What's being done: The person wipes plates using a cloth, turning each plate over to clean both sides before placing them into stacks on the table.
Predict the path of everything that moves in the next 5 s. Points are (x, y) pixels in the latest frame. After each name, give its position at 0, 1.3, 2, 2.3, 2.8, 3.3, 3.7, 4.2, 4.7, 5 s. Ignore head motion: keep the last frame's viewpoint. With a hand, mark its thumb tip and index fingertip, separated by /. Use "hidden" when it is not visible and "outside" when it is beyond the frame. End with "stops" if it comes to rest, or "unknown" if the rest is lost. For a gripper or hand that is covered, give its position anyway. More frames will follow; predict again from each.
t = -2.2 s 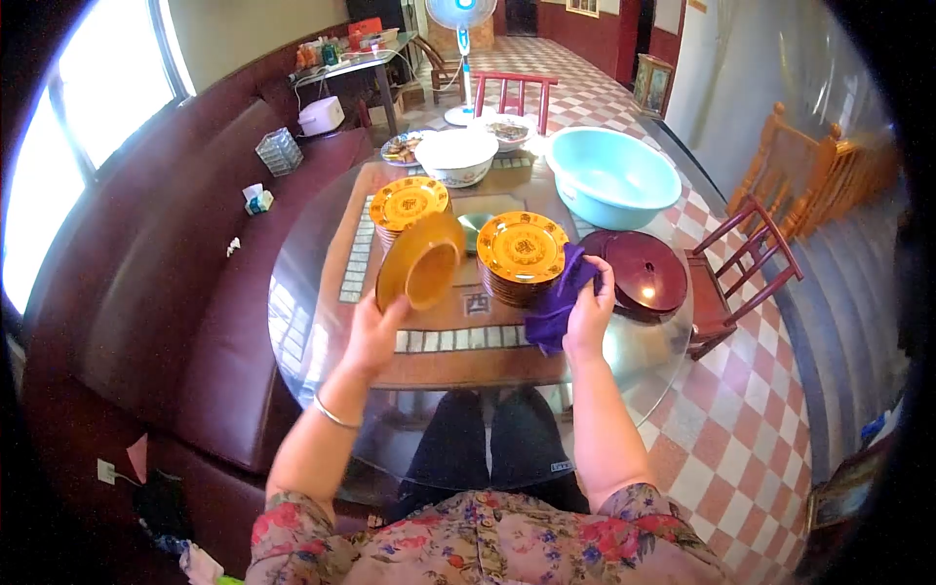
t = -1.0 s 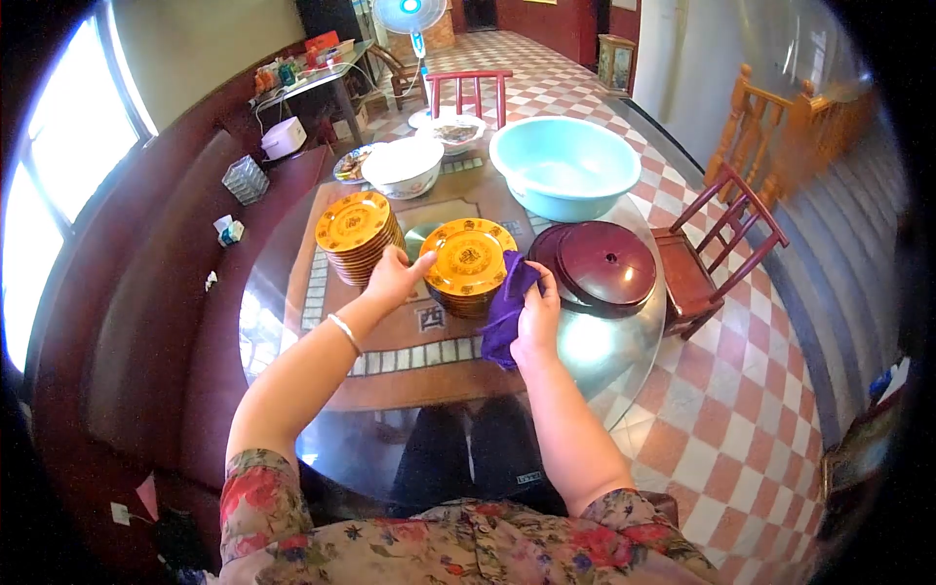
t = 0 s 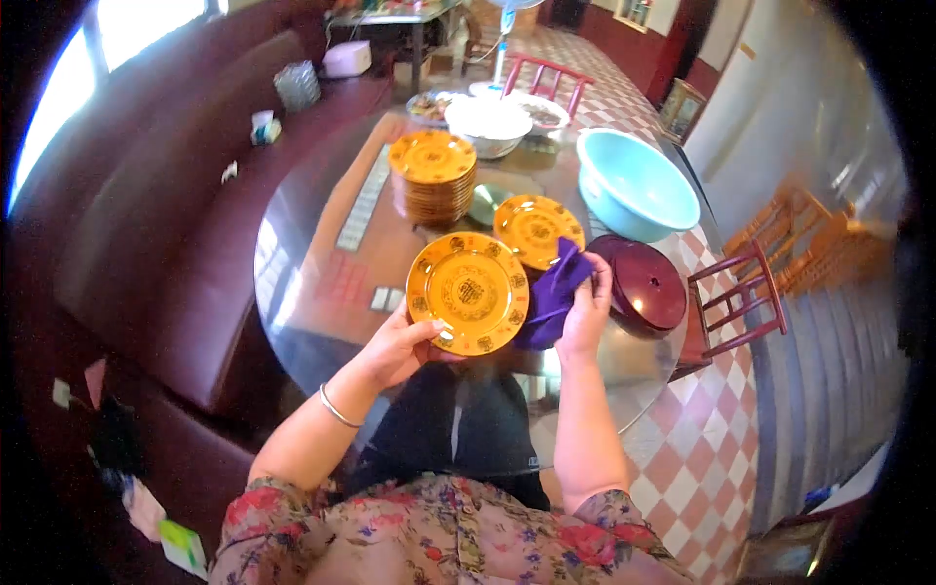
purple cloth: (554, 294) (476, 300) (458, 274) (428, 299) (465, 276) (543, 265) (532, 264) (498, 270) (519, 275) (423, 315)
yellow patterned plate: (467, 292) (466, 324) (457, 316) (460, 285) (457, 308) (478, 293) (481, 316) (459, 306) (471, 318) (434, 287)
left hand: (443, 327)/(443, 285) (457, 352)/(465, 305) (444, 348)/(449, 299) (439, 341)/(439, 294) (438, 343)/(442, 299) (415, 333)/(421, 266) (436, 336)/(470, 314) (460, 358)/(468, 330) (467, 366)/(478, 339) (386, 298)/(432, 298)
right hand: (581, 268)/(584, 257) (480, 279)/(478, 266) (469, 296)/(464, 269) (441, 334)/(432, 304) (477, 305)/(470, 279) (509, 289)/(506, 265) (521, 272)/(497, 268) (508, 289)/(505, 265) (521, 283)/(527, 258) (430, 362)/(412, 340)

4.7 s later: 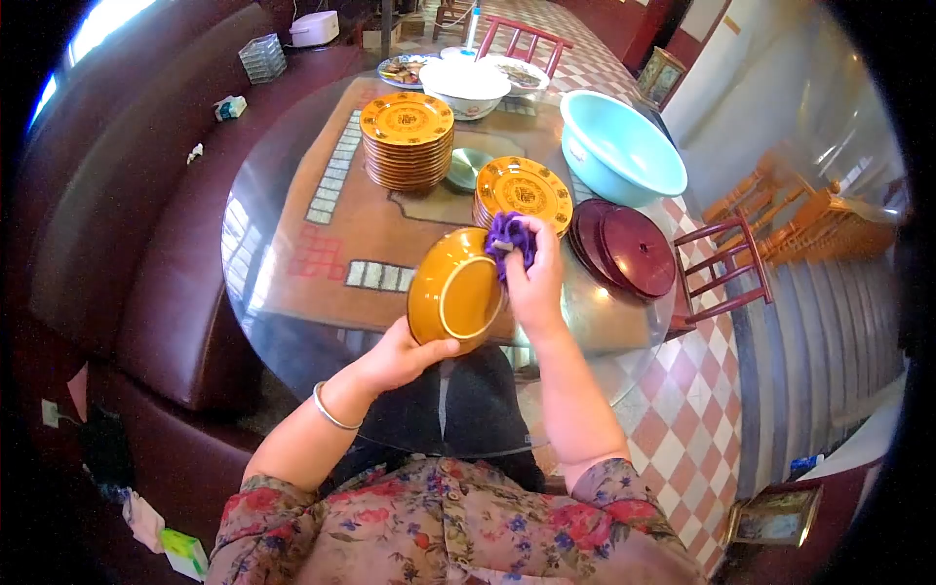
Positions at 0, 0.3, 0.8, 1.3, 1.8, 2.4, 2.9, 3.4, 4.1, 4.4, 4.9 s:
purple cloth: (509, 243) (406, 291) (424, 278) (571, 235) (584, 231) (587, 232) (572, 235) (431, 274) (487, 232) (429, 278) (466, 243)
yellow patterned plate: (458, 291) (415, 258) (435, 281) (426, 172) (411, 118) stops
yellow patterned plate: (524, 197) (524, 197) (524, 197) (524, 197) (524, 197) (524, 196) (510, 226) (460, 291) (453, 289) (417, 255) (412, 250)
left hand: (456, 344)/(466, 314) (363, 274)/(414, 270) (392, 286)/(421, 279) (417, 198)/(418, 183) (410, 150)/(429, 135) (496, 201)/(462, 190) (483, 222)/(487, 199) (434, 329)/(443, 283) (423, 295)/(425, 261) (384, 269)/(388, 247) (364, 258)/(381, 239)
right hand: (510, 252)/(517, 225) (416, 342)/(396, 321) (433, 306)/(424, 279) (589, 226)/(588, 213) (601, 224)/(601, 213) (604, 225)/(606, 211) (599, 225)/(597, 211) (443, 307)/(440, 277) (484, 266)/(494, 243) (444, 307)/(442, 280) (470, 270)/(478, 248)

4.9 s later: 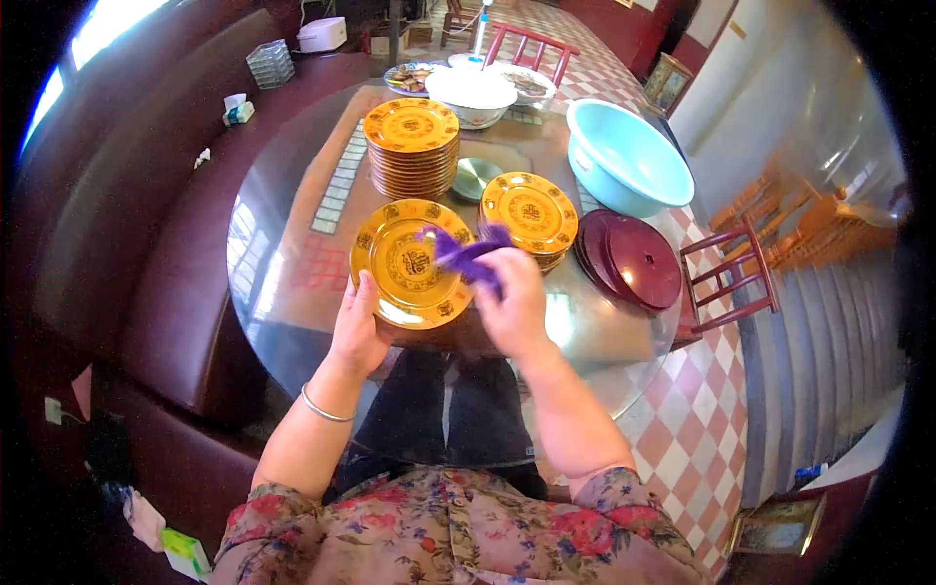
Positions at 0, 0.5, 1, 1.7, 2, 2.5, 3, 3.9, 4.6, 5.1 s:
purple cloth: (469, 256) (539, 232) (507, 262) (520, 250) (425, 301) (441, 284) (432, 282) (586, 245) (592, 244) (535, 241)
yellow patterned plate: (415, 263) (489, 280) (444, 268) (474, 306) (429, 264) (444, 286) (429, 265) (411, 128) stops
left hand: (367, 271)/(384, 252) (405, 311)/(424, 253) (449, 326)/(453, 304) (465, 358)/(478, 335) (380, 283)/(427, 280) (402, 293)/(437, 290) (374, 277)/(414, 270) (405, 162)/(420, 138) (586, 263)/(589, 276) outside
right hand: (474, 283)/(482, 261) (535, 264)/(518, 238) (493, 282)/(502, 250) (514, 264)/(523, 246) (423, 356)/(406, 332) (450, 321)/(440, 292) (439, 332)/(425, 305) (592, 243)/(601, 231) (606, 241)/(616, 230) (524, 269)/(537, 231)

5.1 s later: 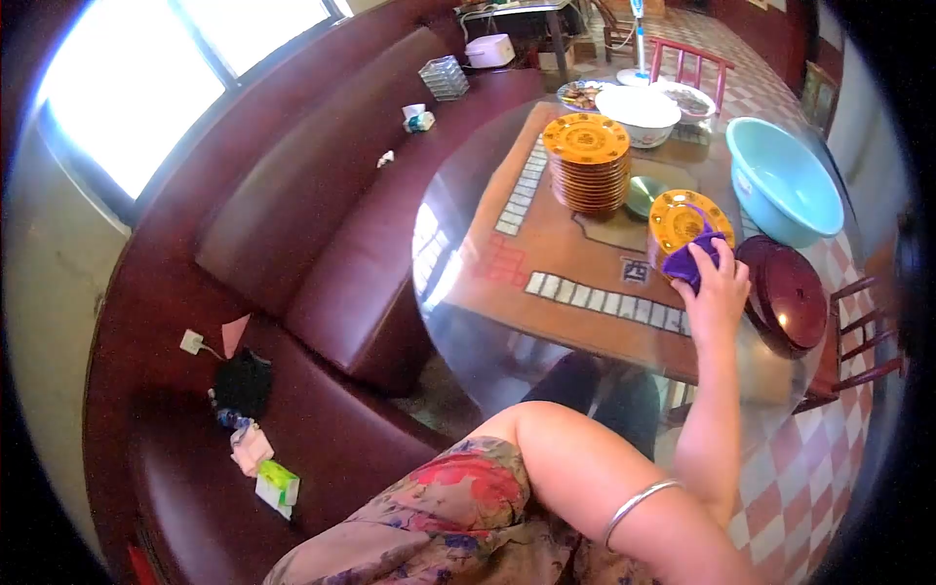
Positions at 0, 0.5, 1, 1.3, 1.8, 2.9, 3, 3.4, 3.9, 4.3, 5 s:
purple cloth: (693, 259) (693, 260) (696, 263) (693, 270) (727, 258) (670, 249) (638, 259) (650, 259) (615, 267) (688, 266) (714, 279)
yellow patterned plate: (690, 227) (690, 227) (690, 227) (692, 232) (684, 239) (639, 289) (629, 271) (627, 268) (647, 291) (630, 262) (657, 271)
right hand: (682, 285)/(695, 249) (694, 289)/(694, 255) (697, 285)/(694, 261) (704, 288)/(698, 267) (724, 268)/(737, 250) (669, 265)/(678, 248) (628, 286)/(633, 264) (642, 287)/(640, 261) (611, 305)/(597, 275) (693, 265)/(689, 244) (682, 282)/(681, 255)

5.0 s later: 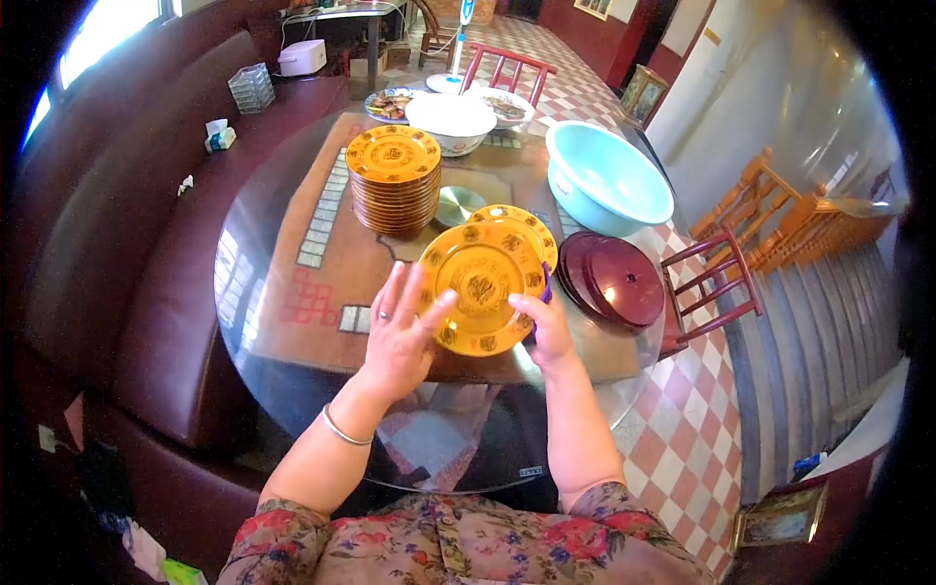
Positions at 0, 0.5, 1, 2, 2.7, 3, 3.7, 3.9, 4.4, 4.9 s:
purple cloth: (546, 290) (503, 312) (452, 309) (452, 306) (438, 311) (494, 294) (495, 296) (461, 313) (454, 302) (477, 286)
yellow patterned plate: (480, 288) (444, 305) (455, 305) (415, 281) (456, 299) (413, 287) (444, 319) (453, 353) (439, 322) (423, 297)
left hand: (421, 337)/(452, 293) (451, 348)/(449, 312) (453, 367)/(453, 328) (355, 293)/(406, 278) (383, 311)/(434, 308) (359, 289)/(400, 275) (401, 312)/(427, 303) (421, 330)/(443, 334) (393, 313)/(422, 300) (365, 290)/(401, 280)
right hand: (512, 299)/(505, 270) (503, 345)/(489, 287) (461, 347)/(450, 317) (462, 332)/(462, 305) (429, 358)/(420, 324) (490, 313)/(494, 287) (504, 316)/(499, 285) (466, 345)/(456, 316) (460, 333)/(453, 299) (501, 311)/(492, 282)

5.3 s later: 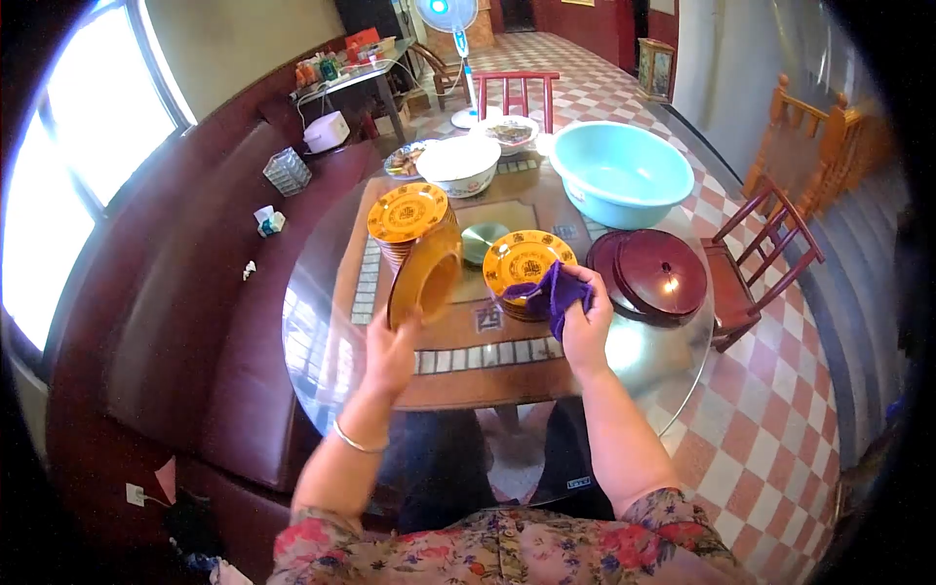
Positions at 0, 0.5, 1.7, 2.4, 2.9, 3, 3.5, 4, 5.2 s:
purple cloth: (557, 297) (557, 295) (562, 294) (447, 348) (470, 317) (488, 310) (497, 316) (498, 314) (539, 322)
yellow patterned plate: (426, 275) (407, 215) stops
yellow patterned plate: (528, 266) (528, 266) (526, 270) (476, 328) (492, 370) (498, 366) (485, 343) (483, 344) (495, 345)
left hand: (414, 308)/(420, 299) (405, 248)/(422, 228) (499, 281)/(488, 285) (471, 384)/(469, 342) (485, 398)/(484, 347) (488, 398)/(486, 348) (472, 389)/(471, 338) (469, 391)/(471, 338) (471, 384)/(491, 353)
right hand: (568, 295)/(563, 273) (569, 295)/(566, 273) (579, 278)/(578, 267) (470, 373)/(451, 351) (489, 334)/(471, 310) (501, 329)/(484, 300) (508, 334)/(496, 314) (512, 330)/(500, 307) (547, 289)/(507, 295)

